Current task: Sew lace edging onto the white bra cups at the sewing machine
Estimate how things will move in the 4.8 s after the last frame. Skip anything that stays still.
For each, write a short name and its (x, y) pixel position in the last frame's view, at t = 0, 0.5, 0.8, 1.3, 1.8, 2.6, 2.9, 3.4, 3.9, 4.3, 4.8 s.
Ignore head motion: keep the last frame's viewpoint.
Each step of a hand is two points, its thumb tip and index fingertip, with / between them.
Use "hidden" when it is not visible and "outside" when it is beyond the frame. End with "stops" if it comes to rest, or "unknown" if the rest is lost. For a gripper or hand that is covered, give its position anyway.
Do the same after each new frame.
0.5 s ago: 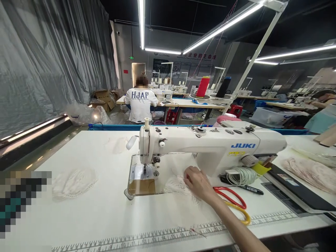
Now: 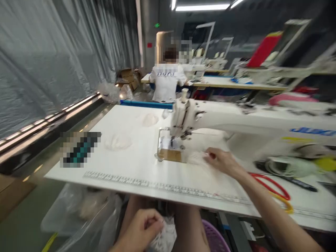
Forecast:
white lace-edged bra cup: (164, 235) (161, 227) (162, 247) (163, 243) outside outside outside outside outside outside outside
sheer white mesh piece: (198, 158) outside (157, 248) (161, 242) outside outside (164, 251) outside (165, 250) outside (170, 251)
left hand: (167, 218)/(162, 226) (164, 218)/(165, 223) (161, 226)/(168, 234) (161, 238)/(157, 244) (156, 250)/(157, 251) outside outside outside outside outside outside
right hand: (202, 156)/(204, 160) (171, 245)/outside (161, 231)/(168, 235) (167, 242)/(172, 241) outside/(156, 234) outside (166, 248)/outside outside outside outside outside

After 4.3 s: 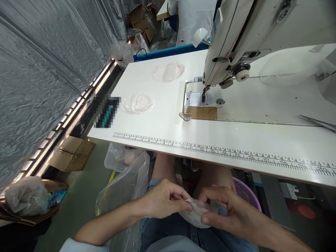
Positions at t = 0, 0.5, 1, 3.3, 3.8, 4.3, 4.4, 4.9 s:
white lace-edged bra cup: (197, 212) (200, 207) (197, 207) (195, 211) (193, 209) (183, 180) (183, 184) (193, 190)
sheer white mesh piece: (197, 213) (200, 208) (197, 209) (198, 213) (195, 211) (184, 180) (185, 185) (193, 191)
scissors with red and yellow handles: (323, 124) (323, 124) (323, 124) hidden hidden (293, 127) stops
left hand: (197, 209)/(197, 210) (200, 208)/(197, 205) (197, 207)/(193, 203) (200, 209)/(202, 207) (196, 206)/(196, 202) (191, 177)/(183, 181) (193, 175)/(183, 178) (183, 185)/(182, 168)
right hand: (198, 214)/(200, 211) (197, 203)/(207, 215) (204, 214)/(205, 216) unknown

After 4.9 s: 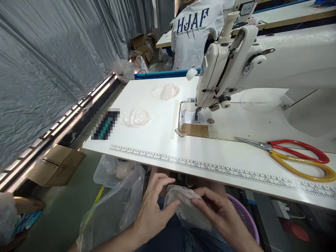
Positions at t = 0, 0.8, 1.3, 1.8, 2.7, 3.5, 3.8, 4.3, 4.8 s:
white lace-edged bra cup: (188, 207) (191, 211) (193, 214) (192, 220) (193, 221) (193, 222) stops
sheer white mesh piece: (188, 209) (191, 212) (193, 216) (192, 220) stops
left hand: (179, 202)/(178, 183) (175, 206)/(185, 209) (184, 207)/(187, 209) (187, 229)/(185, 222) (190, 230)/(192, 222) (186, 221)/(188, 218) (185, 216)/(188, 220) (183, 231)/(188, 219) (179, 229)/(186, 217)
right hand: (192, 198)/(190, 202) (196, 205)/(197, 213) (199, 207)/(201, 219) (194, 214)/(195, 221) (200, 220)/(201, 223) (201, 216)/(202, 221) (203, 211)/(206, 217) (204, 211)/(205, 215) (204, 211)/(207, 218)

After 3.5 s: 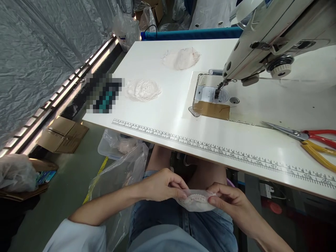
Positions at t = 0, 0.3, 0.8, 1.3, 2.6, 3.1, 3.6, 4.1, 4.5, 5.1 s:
white lace-edged bra cup: (197, 200) (196, 201) (195, 202) (196, 201) (192, 202) (193, 205) stops
sheer white mesh piece: (197, 200) (195, 200) (194, 200) (195, 200) (192, 203) (193, 206) stops
left hand: (191, 200)/(193, 196) (192, 196)/(192, 197) (188, 209)/(192, 197) (183, 205)/(190, 195) (192, 213)/(189, 200) (196, 210)/(193, 204) (196, 212)/(194, 205) (198, 216)/(194, 205) (193, 217)/(193, 206) (191, 213)/(193, 204)
right hand: (206, 196)/(205, 199) (209, 192)/(210, 196) (210, 192)/(209, 195) (211, 193)/(210, 197) (195, 203)/(197, 208) (194, 206)/(197, 208) (195, 204)/(200, 211) (196, 201)/(199, 207) (198, 202)/(201, 207) (198, 203)/(199, 208)

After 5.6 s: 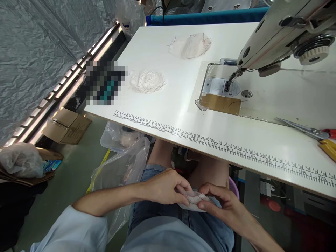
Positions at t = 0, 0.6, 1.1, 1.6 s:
left hand: (190, 206)/(194, 197) (193, 207)/(193, 201) (196, 206)/(194, 202) (202, 214)/(197, 203)
right hand: (196, 201)/(197, 202) (196, 201)/(197, 206) (196, 200)/(197, 210) (198, 198)/(200, 207)

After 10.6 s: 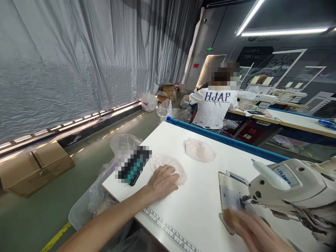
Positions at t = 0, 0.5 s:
stack of white lace pieces: (168, 169) (202, 211)
left hand: (177, 183)/(179, 182) (212, 215)/(212, 227)

